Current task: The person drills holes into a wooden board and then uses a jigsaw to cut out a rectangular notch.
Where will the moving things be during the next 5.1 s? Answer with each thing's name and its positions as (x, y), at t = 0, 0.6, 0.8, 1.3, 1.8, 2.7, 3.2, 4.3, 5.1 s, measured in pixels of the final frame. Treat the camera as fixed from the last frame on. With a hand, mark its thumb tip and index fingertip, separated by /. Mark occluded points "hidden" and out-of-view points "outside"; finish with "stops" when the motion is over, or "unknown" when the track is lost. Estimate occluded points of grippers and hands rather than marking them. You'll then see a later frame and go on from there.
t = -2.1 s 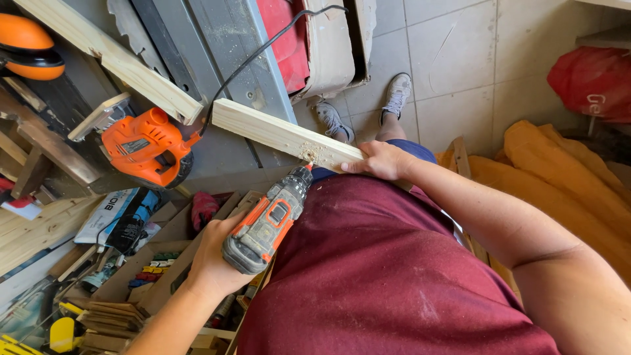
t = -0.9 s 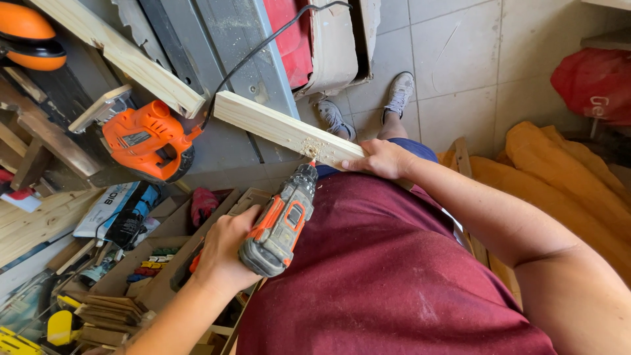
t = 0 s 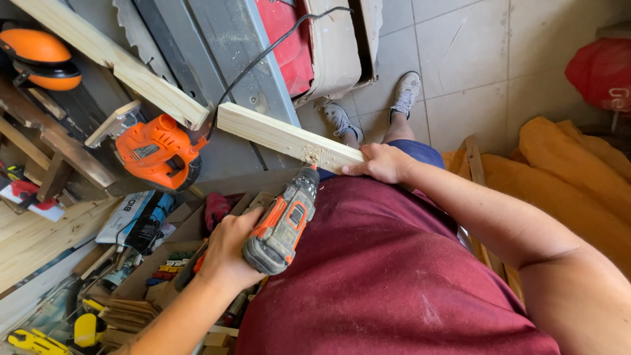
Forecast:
orange and gray cordless drill: (282, 223) (270, 215) (278, 211) (274, 212) (240, 236) (219, 235) (228, 234) (267, 229) (279, 199)
short pale wooden board: (294, 141) (297, 144) (297, 146) (296, 147) (298, 146) (337, 130) (320, 137) (309, 141) (303, 140)
left hand: (274, 248)/(267, 235) (259, 236)/(257, 241) (267, 226)/(266, 230) (265, 229)/(261, 228) (246, 254)/(244, 246) (222, 232)/(215, 240) (228, 238)/(223, 242) (260, 251)/(253, 233) (260, 231)/(260, 210)
right hand: (339, 171)/(353, 163) (342, 169)/(363, 168) (342, 170)/(358, 163) (342, 172)/(359, 164) (347, 170)/(363, 164) (382, 133)/(390, 174) (363, 166)/(356, 178) (340, 173)/(361, 172) (335, 178)/(358, 166)

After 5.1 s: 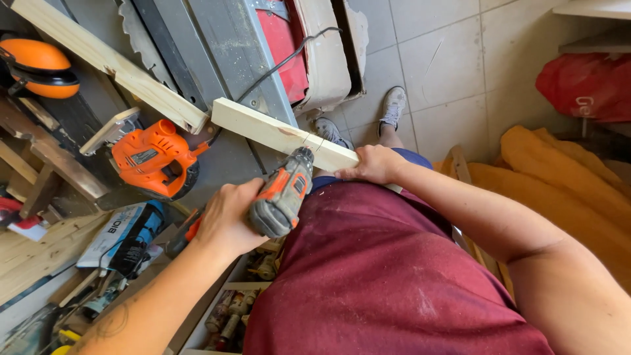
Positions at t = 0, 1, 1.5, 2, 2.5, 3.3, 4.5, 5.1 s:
orange and gray cordless drill: (282, 194) (272, 188) (272, 191) (272, 190) (271, 189) (263, 212) (274, 194) (258, 210)
left hand: (264, 226)/(264, 206) (269, 212)/(263, 211) (272, 213)/(265, 213) (272, 212)/(265, 215) (276, 211)/(267, 214) (264, 239)/(261, 234) (276, 217)/(270, 220) (262, 232)/(252, 242)

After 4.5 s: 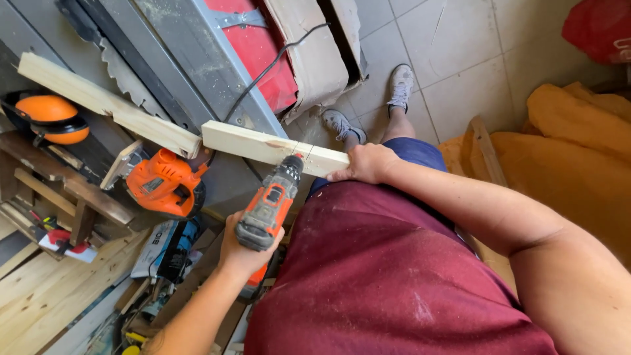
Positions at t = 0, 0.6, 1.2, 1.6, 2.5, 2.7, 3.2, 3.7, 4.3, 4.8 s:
orange and gray cordless drill: (269, 204) (254, 223) (272, 224) (272, 223) (268, 218) (270, 213) (272, 208) (238, 210) (229, 238) (214, 268)
left hand: (274, 227)/(269, 231) (261, 244)/(252, 254) (268, 243)/(271, 228) (268, 239)/(265, 234) (268, 237)/(265, 232) (268, 236)/(265, 230) (274, 227)/(268, 220) (246, 233)/(240, 213) (245, 255)/(237, 234) (216, 267)/(215, 260)
right hand: (325, 180)/(353, 168) (327, 178)/(357, 169) (326, 180)/(356, 168) (328, 178)/(353, 165) (327, 176)/(352, 164) (326, 177)/(352, 165) (326, 177)/(352, 164) (332, 178)/(358, 165) (337, 173)/(339, 145) (360, 152)/(348, 132)

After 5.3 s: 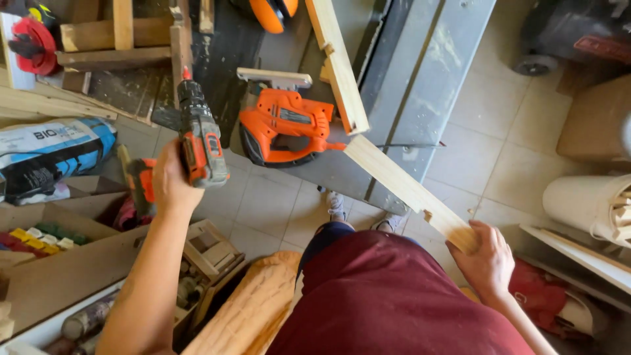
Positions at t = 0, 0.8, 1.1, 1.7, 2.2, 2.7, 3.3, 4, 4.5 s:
orange and gray cordless drill: (197, 140) (225, 78) stops
short pale wooden board: (412, 193) (399, 198) (392, 193) (422, 177) (494, 163) (479, 127) (381, 186) (406, 190) (438, 175)
orange and black corded jigsaw: (284, 123) (284, 123) (284, 123) (284, 123) (283, 116) (299, 144) (315, 303) (378, 261) (473, 203)
left hand: (203, 158)/(189, 145) (205, 81)/(204, 72) (217, 110)/(218, 86) (280, 164)/(274, 170) (277, 138)/(279, 142) (293, 174)/(292, 167) (338, 352)/outside (364, 314)/(360, 309) (445, 234)/(440, 232)
right hand: (451, 244)/(472, 229) (428, 263)/(451, 253) (420, 256)/(443, 249) (440, 245)/(471, 239) (505, 241)/(536, 235) (512, 203)/(542, 184) (439, 164)/(426, 152) (473, 209)/(480, 184) (485, 208)/(496, 197)

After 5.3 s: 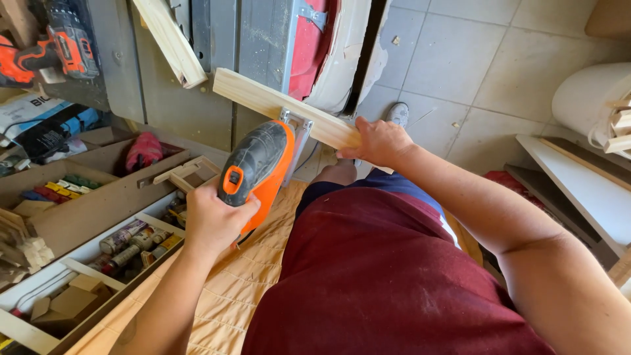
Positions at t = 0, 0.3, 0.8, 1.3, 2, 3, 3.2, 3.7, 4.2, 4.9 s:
orange and black corded jigsaw: (259, 170) (262, 172) (259, 167) (261, 167) (260, 156) (258, 151) (257, 147) (254, 139) stops
left hand: (249, 196)/(238, 205) (252, 199)/(243, 208) (250, 195)/(244, 195) (244, 195)/(239, 197) (242, 188)/(237, 185) (233, 181)/(223, 179) (230, 176)/(221, 172) (223, 164)/(214, 158) (223, 162)/(215, 156) (225, 161)/(219, 152)
right hand: (336, 155)/(362, 135) (334, 156)/(360, 134) (337, 163)/(358, 134) (340, 160)/(357, 132) (345, 159)/(358, 133) (350, 153)/(358, 125) (353, 146)/(359, 120) (353, 142)/(361, 122) (350, 141)/(361, 121) (346, 143)/(361, 122)

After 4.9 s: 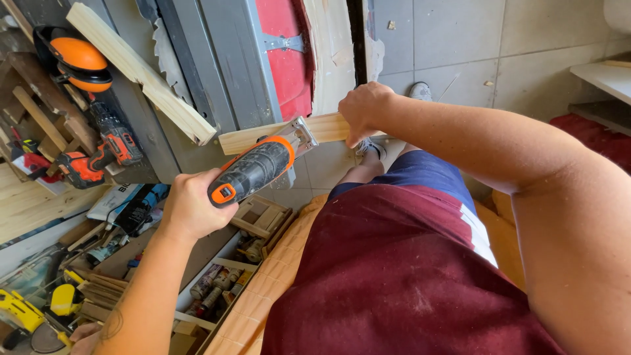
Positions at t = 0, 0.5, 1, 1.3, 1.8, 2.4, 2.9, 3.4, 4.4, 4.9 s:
orange and black corded jigsaw: (254, 169) (254, 169) (253, 168) (257, 165) (252, 160) (257, 167) (250, 161) (249, 155) (252, 148) (258, 152)
left hand: (233, 198)/(225, 192) (231, 195)/(224, 191) (230, 197)/(223, 191) (231, 196)/(223, 191) (227, 187)/(219, 183) (231, 197)/(224, 191) (225, 187)/(217, 182) (222, 181)/(215, 172) (225, 171)/(215, 167) (229, 178)/(221, 172)
right hand: (346, 146)/(356, 121) (344, 146)/(355, 120) (349, 142)/(360, 110) (360, 137)/(365, 105) (359, 136)/(366, 109) (354, 134)/(367, 105) (354, 136)/(366, 109) stops

